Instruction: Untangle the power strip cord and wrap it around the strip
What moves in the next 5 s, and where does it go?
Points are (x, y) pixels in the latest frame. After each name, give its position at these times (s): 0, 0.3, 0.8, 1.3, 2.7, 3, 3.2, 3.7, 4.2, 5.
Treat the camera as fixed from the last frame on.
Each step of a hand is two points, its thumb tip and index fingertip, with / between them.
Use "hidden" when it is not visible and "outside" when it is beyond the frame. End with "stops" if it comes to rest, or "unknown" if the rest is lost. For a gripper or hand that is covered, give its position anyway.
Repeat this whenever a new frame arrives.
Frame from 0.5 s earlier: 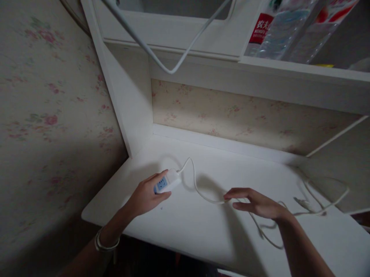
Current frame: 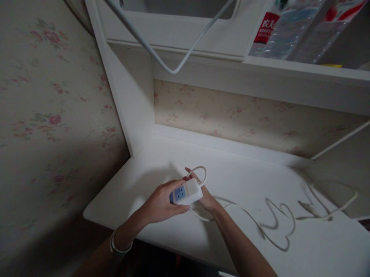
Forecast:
white and blue power strip with cord: (180, 193) (175, 187) (184, 211) (190, 219) (202, 216) (201, 208) (199, 199) (201, 182) (199, 174) (198, 204)
left hand: (186, 206)/(186, 182) (174, 192)/(179, 178) (180, 215)/(189, 203) (185, 222)/(196, 206) (196, 223)/(206, 205) (199, 215)/(206, 197) (196, 208)/(202, 189) (197, 187)/(201, 174) (197, 182)/(196, 167) (192, 210)/(198, 195)
right hand: (185, 184)/(183, 174) (177, 211)/(177, 213) (189, 214)/(193, 209) (196, 198)/(197, 204) (210, 193)/(211, 201) (208, 192)/(211, 202) (204, 204)/(206, 201) (206, 195)/(203, 194) (211, 193)/(211, 193) (214, 177)/(215, 179)

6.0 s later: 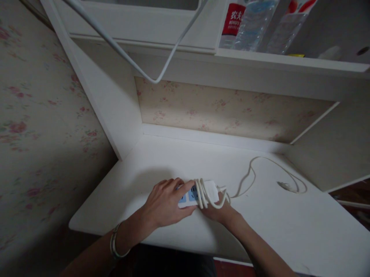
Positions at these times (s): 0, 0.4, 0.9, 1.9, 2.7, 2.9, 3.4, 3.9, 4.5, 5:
white and blue power strip with cord: (193, 195) (183, 180) (198, 209) (190, 182) (191, 193) (197, 206) (206, 223) (196, 189) (191, 182) (203, 221)
left hand: (191, 204)/(194, 183) (181, 187)/(182, 172) (196, 218)/(197, 199) (194, 195)/(187, 171) (188, 203)/(194, 183) (190, 214)/(198, 196) (196, 230)/(205, 213) (190, 200)/(195, 178) (183, 190)/(188, 178) (194, 227)/(202, 211)

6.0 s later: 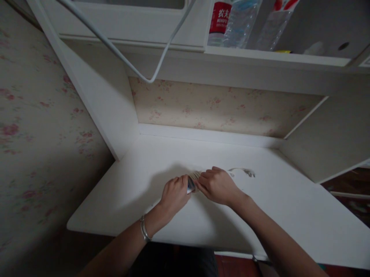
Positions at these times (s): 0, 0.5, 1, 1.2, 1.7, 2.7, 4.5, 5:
white and blue power strip with cord: (192, 184) (207, 215) (198, 189) (188, 170) (196, 193) (202, 189) (216, 215) (207, 196)
left hand: (185, 188)/(187, 183) (196, 225)/(200, 207) (191, 200)/(191, 183) (182, 179)/(181, 171) (191, 200)/(193, 192) (192, 201)/(190, 191) (208, 232)/(207, 217) (202, 208)/(202, 199)
right hand: (196, 183)/(203, 187) (197, 167)/(206, 179) (201, 192)/(205, 204) (206, 198)/(213, 208) (201, 187)/(209, 193) unknown

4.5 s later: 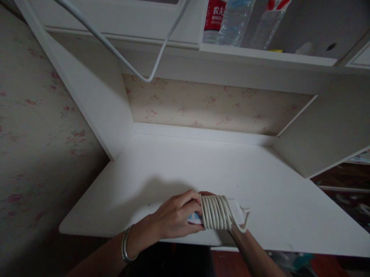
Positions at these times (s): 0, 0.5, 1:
white and blue power strip with cord: (212, 212) (202, 194) (205, 189)
left hand: (204, 229)/(202, 215) (198, 206)/(198, 197) (204, 215)/(209, 198)

